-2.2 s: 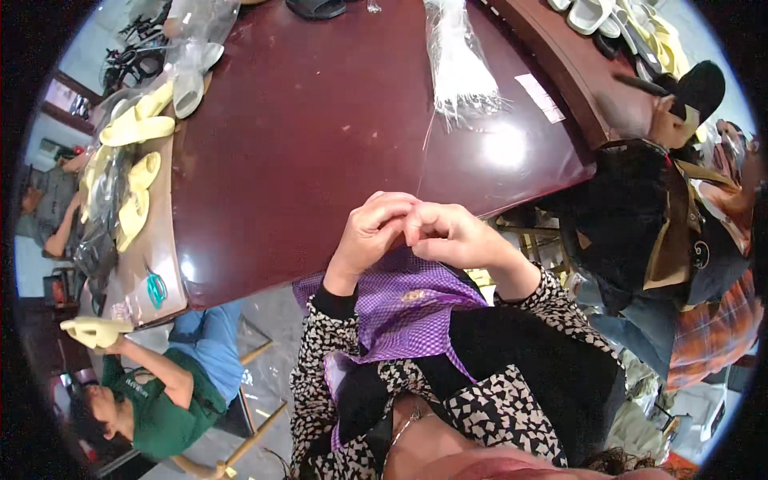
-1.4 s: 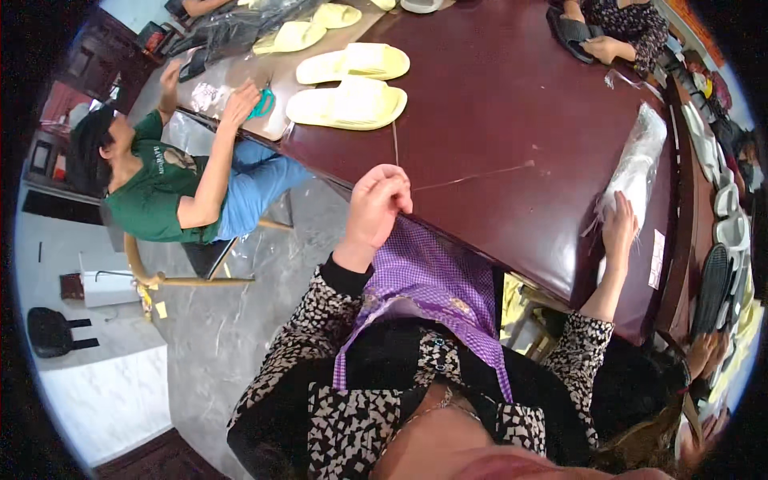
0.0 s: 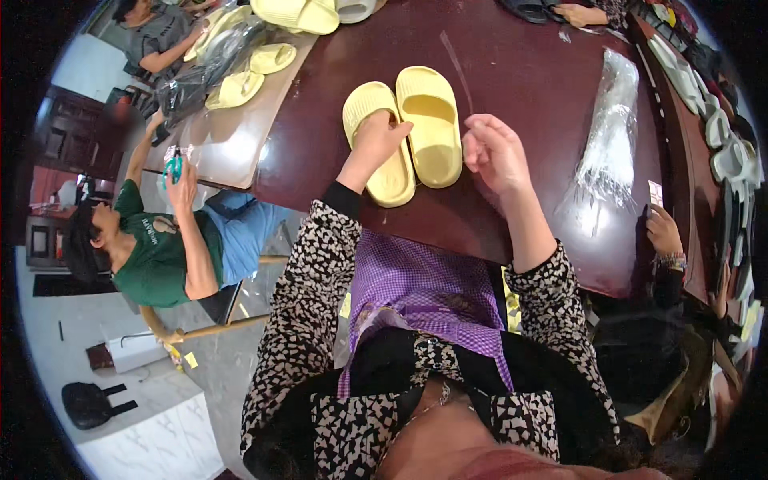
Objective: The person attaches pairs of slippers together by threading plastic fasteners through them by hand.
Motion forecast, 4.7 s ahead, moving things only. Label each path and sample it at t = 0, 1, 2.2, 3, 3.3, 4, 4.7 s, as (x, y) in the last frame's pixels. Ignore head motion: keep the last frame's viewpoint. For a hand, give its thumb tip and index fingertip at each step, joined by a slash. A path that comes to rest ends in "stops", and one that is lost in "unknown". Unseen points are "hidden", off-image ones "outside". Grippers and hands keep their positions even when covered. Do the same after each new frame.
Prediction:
yellow slipper: (430, 126) (420, 139) stops
clear plastic fastener: (469, 108) (482, 187) (434, 120) (438, 54) (448, 50) (447, 66) (448, 68)
left hand: (407, 125)/(392, 128) (454, 222)/(454, 219) (417, 143)/(415, 141) (404, 138)/(399, 140) (398, 161)/(392, 161) (423, 170)/(424, 167) (428, 166)/(427, 163)
right hand: (478, 122)/(470, 122) (487, 168)/(489, 177) (446, 108)/(456, 111) (446, 58)/(452, 58) (457, 58)/(457, 62) (454, 77)/(454, 79) (451, 80)/(452, 81)

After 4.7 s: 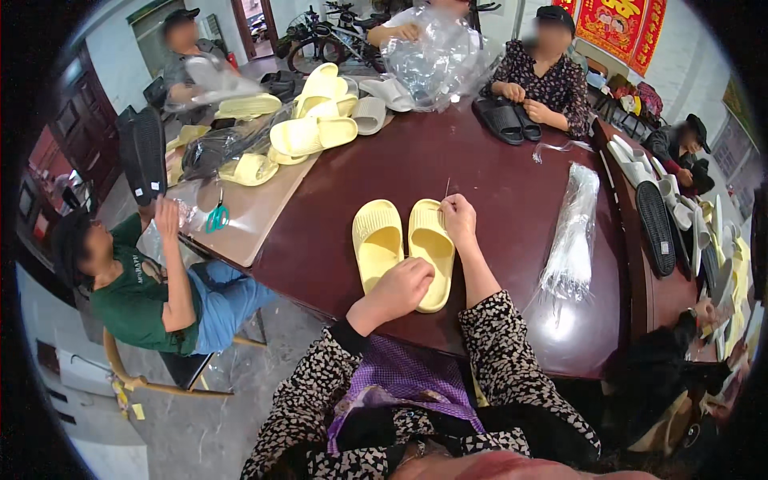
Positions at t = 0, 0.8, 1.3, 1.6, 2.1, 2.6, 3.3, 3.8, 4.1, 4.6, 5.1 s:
yellow slipper: (379, 248) (379, 248) (379, 248) (379, 248) (379, 248) (380, 251) (382, 253) (378, 269) (381, 263) (377, 270) (375, 277)
clear plastic fastener: (446, 194) (448, 193) (449, 194) (446, 191) (448, 198) (442, 194) (380, 186) (371, 215) (378, 204) (381, 201) (371, 213)
left hand: (429, 277)/(428, 275) (402, 276)/(400, 272) (407, 280)/(406, 272) (402, 280)/(400, 273) (390, 271)/(387, 271) (391, 237)/(389, 233) (394, 243)/(394, 242) (391, 258)/(392, 256) (392, 254)/(393, 253) (386, 255)/(386, 252) (387, 259)/(389, 249)
right hand: (444, 202)/(445, 202) (446, 200)/(445, 202) (448, 200)/(447, 203) (445, 198)/(444, 199) (446, 204)/(445, 207) (443, 201)/(444, 202) (386, 195)/(386, 195) (380, 219)/(380, 217) (385, 212)/(386, 210) (388, 209)/(387, 208) (379, 219)/(379, 216)

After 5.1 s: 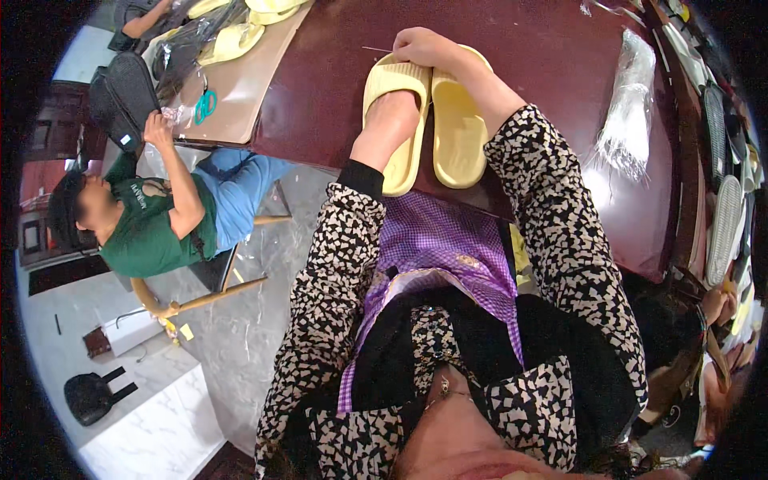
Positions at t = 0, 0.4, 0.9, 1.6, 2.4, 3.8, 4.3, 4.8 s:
yellow slipper: (395, 122) (395, 122) (419, 118) stops
clear plastic fastener: (384, 50) (378, 43) (411, 9) (475, 33) (455, 43) (454, 48) (454, 45) (451, 53)
left hand: (409, 101)/(410, 89) (410, 102)/(412, 93) (392, 91)/(400, 82) (436, 35)/(437, 36) (445, 41)/(447, 40) (445, 39)/(447, 38) (441, 40)/(443, 37) (441, 47)/(445, 45)
right hand: (395, 56)/(394, 53) (386, 50)/(387, 51) (416, 18)/(416, 21) (473, 46)/(468, 46) (466, 57)/(461, 57) (464, 62)/(462, 62) (466, 55)/(462, 55) (462, 61)/(459, 59)

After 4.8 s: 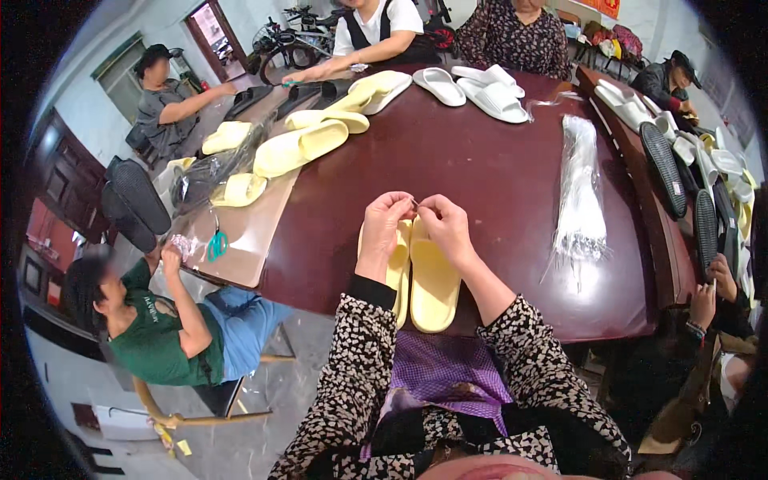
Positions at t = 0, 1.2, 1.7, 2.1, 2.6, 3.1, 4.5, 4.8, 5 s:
yellow slipper: (396, 266) (396, 266) (396, 266) (396, 266) (396, 266) (375, 268) (682, 162) (732, 330) (732, 330)
yellow slipper: (434, 271) (434, 271) (434, 271) (434, 271) (434, 271) (423, 264) (695, 159) (742, 274) (742, 274)
clear plastic fastener: (415, 203) (419, 207) (415, 207) (415, 201) (400, 195) (363, 211) hidden hidden hidden
left hand: (407, 199)/(410, 197) (413, 203)/(416, 201) (409, 206)/(410, 204) (410, 203)/(411, 200) (363, 181)/(364, 174) (343, 222)/(345, 216) (352, 218)/(354, 213) (365, 227)/(363, 219) (298, 209)/(283, 159)
right hand: (425, 209)/(423, 207) (425, 209)/(423, 209) (421, 210)/(420, 214) (421, 207)/(419, 207) (445, 226)/(441, 216) (402, 252)/(418, 252) (699, 112)/(700, 105) (555, 170)/(539, 159) (438, 333)/(405, 314)

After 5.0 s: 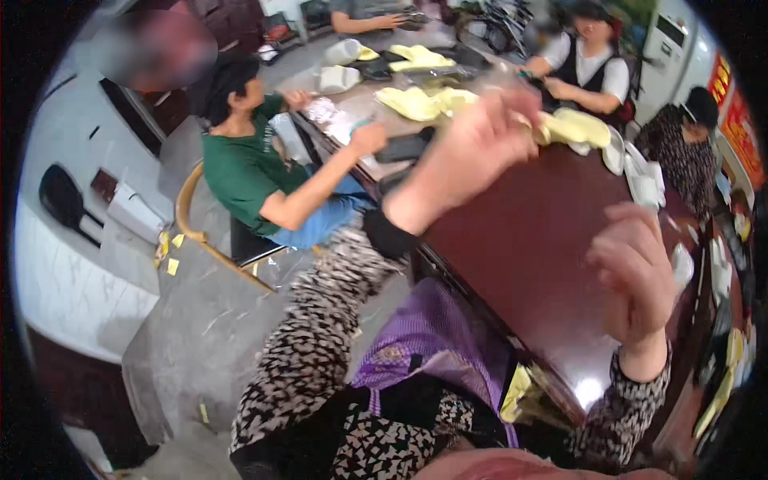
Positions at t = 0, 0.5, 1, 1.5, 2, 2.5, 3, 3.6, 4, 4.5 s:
black slipper: (402, 146) (402, 146) (402, 146) (402, 146) (480, 165) (500, 186) (491, 183) stops
black slipper: (398, 182) (398, 182) (398, 182) (398, 182) (474, 202) (532, 223) (530, 211) stops
clear plastic fastener: hidden hidden hidden hidden hidden (604, 306) (588, 277) (550, 204) (473, 142) (523, 198)
left hand: (533, 149)/(544, 115) (611, 151)/(633, 95) (583, 141)/(605, 67) (444, 150)/(447, 132) (452, 174)/(457, 165) (516, 206)/(505, 198) (578, 278)/(580, 273) (546, 198)/(547, 200) (467, 134)/(470, 134) (515, 174)/(516, 168)
right hand: (599, 270)/(599, 241) (646, 372)/(654, 349) (606, 286)/(602, 278) (640, 295)/(642, 281) (624, 342)/(628, 335) (609, 314)/(607, 308) (595, 283)/(597, 279) (584, 278)/(584, 275) (607, 290)/(609, 286) (525, 219)/(528, 211)

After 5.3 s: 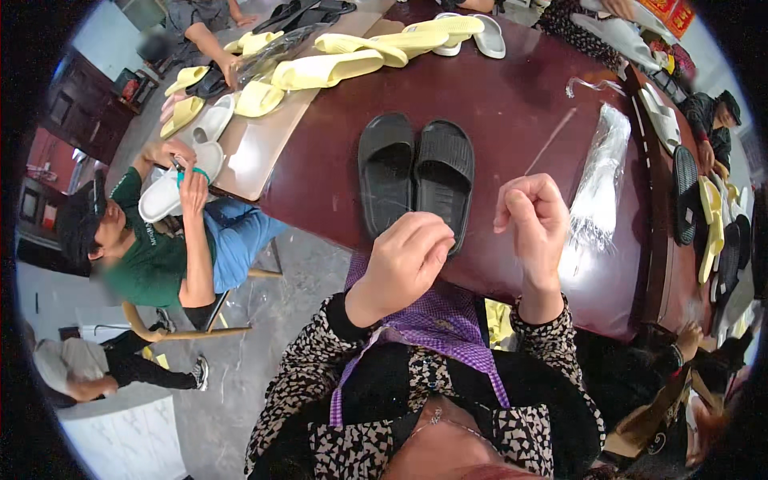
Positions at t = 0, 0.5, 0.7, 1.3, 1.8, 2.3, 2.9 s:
clear plastic fastener: (528, 172) (465, 220) (466, 205) (433, 174) (452, 133) (473, 106) (468, 121)
left hand: (447, 239)/(446, 236) (436, 269)/(435, 266) (435, 242)/(433, 241) (434, 191)/(428, 191) (442, 187)/(437, 186) (416, 185)/(410, 185) (405, 174)/(402, 171)
right hand: (515, 193)/(513, 197) (479, 229)/(482, 229) (477, 209)/(479, 206) (470, 156)/(471, 155) (463, 122)/(472, 121) (471, 112)/(469, 111) (465, 128)/(461, 127)

